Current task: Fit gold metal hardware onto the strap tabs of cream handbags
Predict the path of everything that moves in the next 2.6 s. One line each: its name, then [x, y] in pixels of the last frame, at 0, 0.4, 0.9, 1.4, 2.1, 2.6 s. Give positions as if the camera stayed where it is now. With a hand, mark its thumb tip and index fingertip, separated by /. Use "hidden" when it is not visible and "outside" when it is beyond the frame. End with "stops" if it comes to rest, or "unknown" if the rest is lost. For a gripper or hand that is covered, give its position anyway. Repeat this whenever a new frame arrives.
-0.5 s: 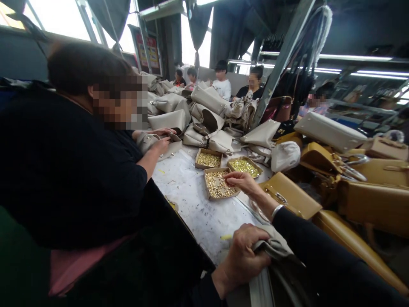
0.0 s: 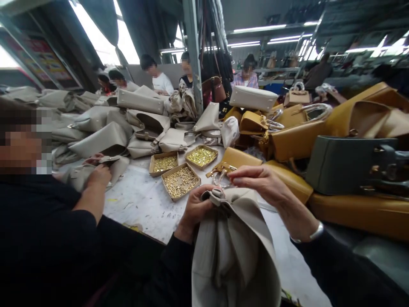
cream handbag: [233, 247] [257, 260] [282, 260] [274, 260] [248, 268] [254, 271]
small gold metal stud: [228, 177] [255, 210] [265, 221] hidden hidden [251, 258]
left hand: [221, 201]/[220, 196] [243, 217]/[237, 212] [259, 238]/[262, 231] [265, 270]/[268, 264] [250, 281]/[249, 271] [248, 277]/[250, 272]
right hand: [233, 186]/[229, 179] [257, 211]/[253, 208] [268, 215]/[264, 223] [292, 267]/[282, 266] [253, 255]/[253, 264] [250, 251]/[247, 262]

